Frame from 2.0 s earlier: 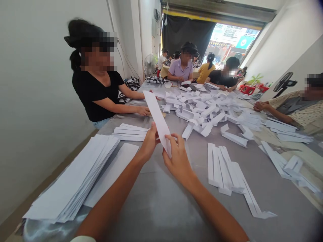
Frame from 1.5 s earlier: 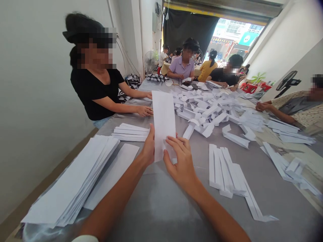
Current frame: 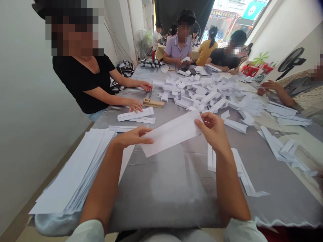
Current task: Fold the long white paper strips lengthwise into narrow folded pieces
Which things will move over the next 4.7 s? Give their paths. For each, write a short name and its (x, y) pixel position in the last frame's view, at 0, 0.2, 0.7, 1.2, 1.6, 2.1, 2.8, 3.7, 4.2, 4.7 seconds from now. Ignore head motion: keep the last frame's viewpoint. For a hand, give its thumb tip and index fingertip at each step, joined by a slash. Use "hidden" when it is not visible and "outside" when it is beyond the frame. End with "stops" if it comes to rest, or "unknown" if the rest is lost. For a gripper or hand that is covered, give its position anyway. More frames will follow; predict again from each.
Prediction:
long white paper strip: (172, 133) (173, 127) (172, 124) (174, 124) (174, 123) (169, 147) (165, 164) (166, 166) (167, 169) (221, 108)
left hand: (154, 141)/(157, 134) (151, 133)/(150, 124) (146, 122)/(145, 118) (138, 114)/(146, 122) (149, 122)/(146, 112) (165, 126)/(163, 119) (167, 128)/(165, 125) (168, 130)/(166, 125) (168, 128)/(164, 119) (169, 135)/(165, 129)
right hand: (195, 120)/(197, 120) (200, 118)/(200, 115) (198, 120)/(197, 119) (205, 118)/(199, 117) (206, 113)/(199, 112) (172, 131)/(171, 134) (165, 139)/(170, 143) (164, 140)/(171, 145) (165, 139)/(172, 145) (183, 125)/(172, 133)

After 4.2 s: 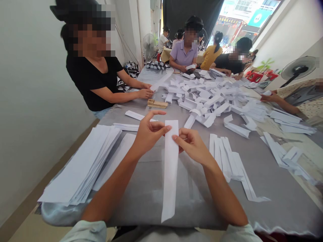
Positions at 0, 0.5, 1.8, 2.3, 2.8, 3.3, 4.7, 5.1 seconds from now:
long white paper strip: (171, 166) (226, 110) (171, 102) (171, 102) (171, 103) (175, 101) (175, 113) (174, 113)
left hand: (174, 127)/(169, 118) (174, 134)/(170, 128) (174, 130)/(172, 129) (174, 129)/(172, 130) stops
right hand: (171, 137)/(176, 143) (188, 125)/(177, 132) (175, 129)/(173, 130) (174, 129)/(173, 130) (173, 129)/(173, 133) (175, 127)/(175, 133) stops

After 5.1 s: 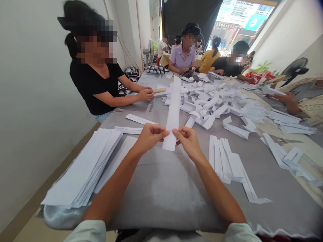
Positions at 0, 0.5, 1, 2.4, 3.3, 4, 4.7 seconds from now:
long white paper strip: (173, 116) (172, 118) (171, 125) (166, 140) (165, 145) (165, 151) (166, 154)
left hand: (173, 133)/(171, 134) (173, 130)/(170, 131) (173, 130)/(170, 132) (171, 129)/(167, 133) (172, 126)/(167, 128) (174, 132)/(169, 134) (176, 138)/(170, 142)
right hand: (174, 129)/(173, 136) (172, 132)/(174, 138) (172, 132)/(176, 138) (170, 132)/(173, 140) (170, 133)/(174, 142) (175, 130)/(174, 143) (181, 126)/(179, 145)

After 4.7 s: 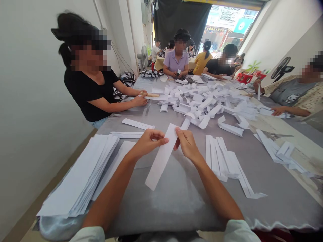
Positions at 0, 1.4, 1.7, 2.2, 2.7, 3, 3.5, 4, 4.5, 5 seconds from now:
long white paper strip: (163, 156) (164, 148) (163, 150) (159, 155) (159, 157) (160, 158) (163, 158) (156, 155) stops
left hand: (171, 140)/(166, 144) (163, 129)/(156, 119) (159, 130)/(148, 112) (161, 128)/(159, 125) (166, 135)/(169, 131) (170, 135)/(165, 119) (169, 129)/(166, 122) (164, 129)/(162, 129) (164, 131)/(160, 133) (166, 132)/(160, 133)
right hand: (176, 128)/(175, 147) (159, 139)/(156, 135) (166, 134)/(160, 138) (171, 131)/(163, 145) (174, 130)/(164, 144) (173, 132)/(171, 145) (169, 133)/(172, 146) (162, 138)/(166, 149) (159, 141)/(161, 150) (159, 141)/(162, 150)

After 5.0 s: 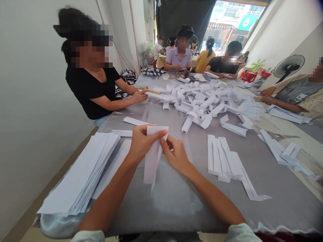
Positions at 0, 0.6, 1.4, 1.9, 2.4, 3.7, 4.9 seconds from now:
long white paper strip: (154, 154) (157, 161) (157, 165) (162, 160) (163, 161) (162, 151) (164, 148)
left hand: (167, 131)/(162, 132) (173, 135)/(169, 137) (171, 137)/(169, 140) (172, 139)/(169, 139) (170, 135)/(167, 136) (168, 133)/(165, 133) (169, 133)/(165, 133)
right hand: (161, 140)/(163, 149) (172, 130)/(173, 138) (171, 131)/(174, 140) (170, 131)/(174, 141) (170, 131)/(171, 140) (169, 133)/(172, 144) (169, 132)/(174, 143)

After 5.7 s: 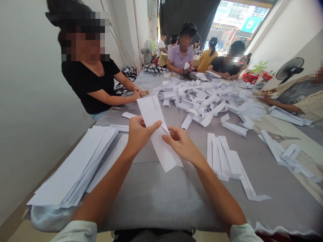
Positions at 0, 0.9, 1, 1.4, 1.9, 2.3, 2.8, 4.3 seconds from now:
long white paper strip: (159, 134) (158, 133) (161, 137) (162, 138) (161, 135) (161, 131) (162, 129) (166, 116)
left hand: (163, 122)/(159, 122) (162, 121)/(159, 120) (166, 124)/(163, 123) (168, 125)/(166, 125) (169, 128)/(166, 125) (170, 129)/(167, 123) (170, 129)/(167, 122) (171, 132)/(169, 123)
right hand: (162, 133)/(162, 134) (176, 126)/(173, 127) (172, 126)/(170, 130) (169, 128)/(170, 135) stops

